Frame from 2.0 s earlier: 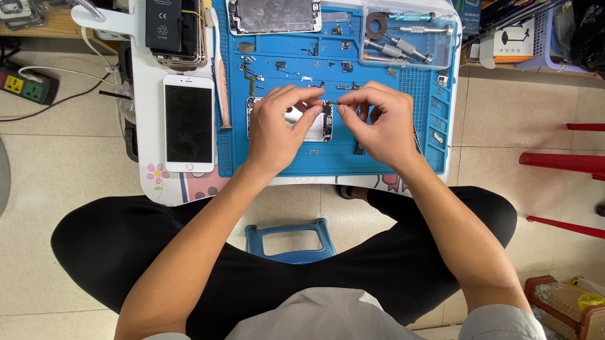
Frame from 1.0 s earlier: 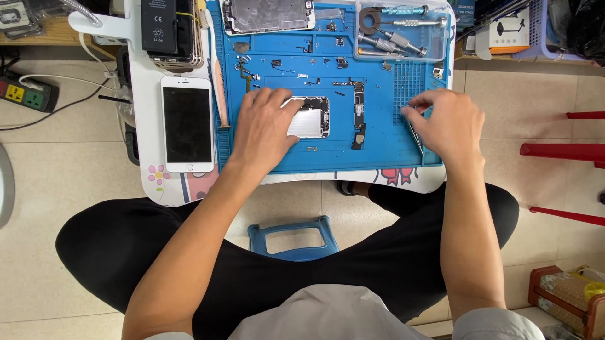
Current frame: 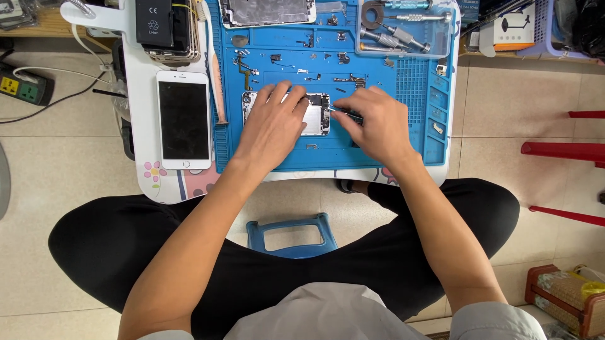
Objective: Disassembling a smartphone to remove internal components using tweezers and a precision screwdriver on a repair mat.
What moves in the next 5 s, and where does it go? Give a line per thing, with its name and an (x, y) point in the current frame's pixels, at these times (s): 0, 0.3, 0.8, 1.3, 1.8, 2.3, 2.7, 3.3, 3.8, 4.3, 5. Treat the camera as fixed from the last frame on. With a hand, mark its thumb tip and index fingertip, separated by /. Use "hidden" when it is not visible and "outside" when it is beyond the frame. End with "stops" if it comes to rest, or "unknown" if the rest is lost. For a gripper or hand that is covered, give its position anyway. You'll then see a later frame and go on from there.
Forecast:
curved metal tweezers: (350, 113) (344, 115) (334, 134) (334, 136) (342, 134) (369, 108) (452, 85) (585, 96) (570, 87) (559, 83) (535, 81)
left hand: (302, 123)/(305, 105) (301, 120)/(304, 105) (296, 124)/(294, 124) (306, 142)/(297, 142) (317, 148)/(315, 144) (305, 118)/(315, 104) (300, 62)/(310, 58) (243, 27)/(254, 24) (152, 15)/outside (93, 23)/(101, 12) (111, 47)/(116, 40)
right hand: (337, 110)/(336, 107) (333, 113)/(332, 112) (323, 138)/(324, 137) (324, 140)/(325, 138) (330, 135)/(330, 138) (358, 103)/(351, 96) (429, 65)/(421, 77) (591, 79)/(543, 86) (565, 71)/(538, 82) (558, 49)/(539, 83) (515, 54)/(507, 82)

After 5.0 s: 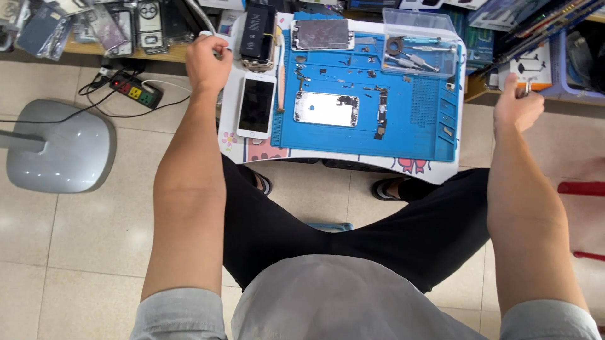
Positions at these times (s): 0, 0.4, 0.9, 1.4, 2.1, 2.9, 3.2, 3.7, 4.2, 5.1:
curved metal tweezers: (527, 89) (482, 48) (372, 74) (378, 85) (374, 97) (364, 98) (364, 99) (364, 97) stops
small silver bracket: hidden hidden hidden (358, 87) (357, 97) stops
left hand: (224, 50)/(228, 46) (226, 35)/(232, 30) (329, 65)/(331, 60) (353, 86)/(353, 82) (357, 101)/(360, 90) (342, 103)/(343, 106) stops
right hand: (514, 74)/(511, 97) (487, 47)/(473, 64) (369, 72)/(374, 68) (364, 88)/(363, 78) (361, 101)/(359, 93) (353, 103)/(354, 98) stops

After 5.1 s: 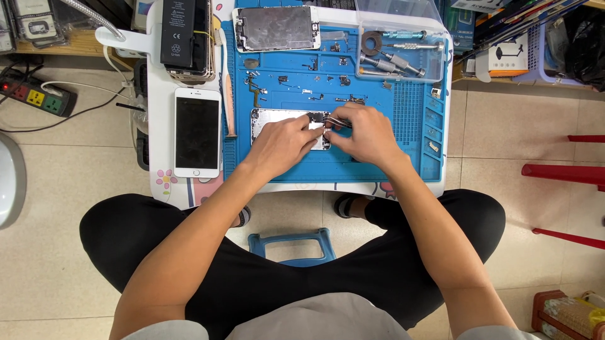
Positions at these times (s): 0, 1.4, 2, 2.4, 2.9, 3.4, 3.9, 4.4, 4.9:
curved metal tweezers: (339, 123) (337, 122) (352, 114) (348, 114) (348, 115) (359, 107) (420, 160) (360, 177) (354, 170)
left hand: (315, 139)/(317, 137) (314, 138)/(316, 139) (314, 139)/(316, 138) (314, 139)/(316, 138) (314, 139)/(316, 137) (313, 140)/(316, 137) (312, 138)/(314, 137) (311, 149)/(311, 149) (312, 146)/(311, 146)
right hand: (329, 134)/(330, 128) (328, 134)/(330, 127) (338, 116)/(335, 114) (331, 121)/(332, 116) (332, 123)/(331, 119) (347, 106)/(348, 93) (429, 156)/(421, 136) (340, 169)/(339, 164) (336, 163)/(337, 162)

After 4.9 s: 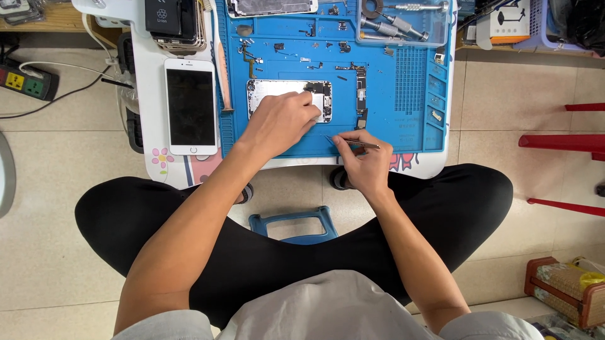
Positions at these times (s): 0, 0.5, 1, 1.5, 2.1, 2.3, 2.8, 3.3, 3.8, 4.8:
curved metal tweezers: (357, 143) (365, 138) (375, 132) (394, 89) (387, 113) (384, 120) (383, 124) (382, 118) (369, 95) (357, 99)
left hand: (313, 120)/(312, 119) (318, 133)/(324, 127) (332, 128)/(328, 132) (328, 86)/(331, 86) (335, 98)/(340, 95) (334, 100)/(339, 97) (336, 102)/(340, 100) (334, 101)/(339, 96) (323, 120)/(321, 107) (332, 137)/(326, 107)
right hand: (338, 136)/(339, 135) (342, 132)/(341, 133) (351, 125)/(350, 129) (366, 85)/(371, 78) (359, 102)/(356, 104) (356, 109)/(353, 112) (354, 113)/(350, 117) (354, 107)/(352, 109) (352, 99)/(350, 96) (345, 100)/(340, 97)

